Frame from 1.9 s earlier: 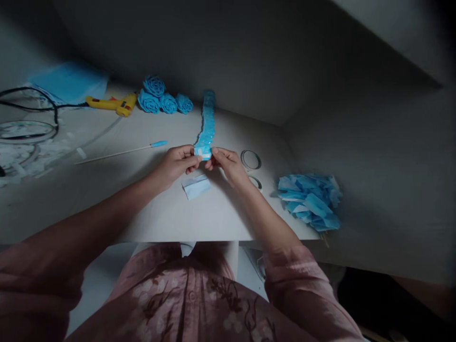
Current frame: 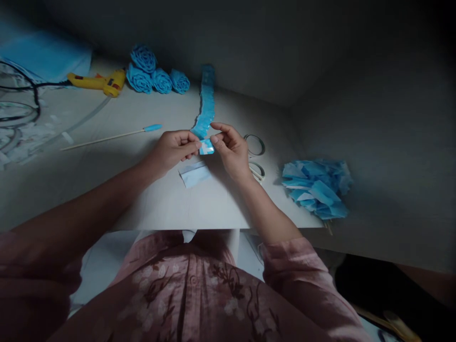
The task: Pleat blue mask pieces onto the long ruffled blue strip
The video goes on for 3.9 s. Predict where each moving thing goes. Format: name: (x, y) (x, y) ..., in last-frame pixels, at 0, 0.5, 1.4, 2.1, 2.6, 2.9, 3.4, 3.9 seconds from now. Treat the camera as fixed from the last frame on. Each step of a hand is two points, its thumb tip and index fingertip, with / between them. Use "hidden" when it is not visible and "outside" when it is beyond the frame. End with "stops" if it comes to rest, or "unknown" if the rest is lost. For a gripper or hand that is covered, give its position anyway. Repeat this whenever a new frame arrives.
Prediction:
left hand: (203, 146)/(197, 149) (206, 147)/(197, 150) (203, 138)/(196, 146) (192, 132)/(188, 135) (197, 145)/(198, 145) (198, 144)/(197, 147) (198, 147)/(196, 148) (195, 147)/(196, 148)
right hand: (208, 133)/(208, 126) (203, 139)/(202, 128) (201, 141)/(203, 128) (207, 138)/(206, 125) (201, 142)/(203, 125) stops

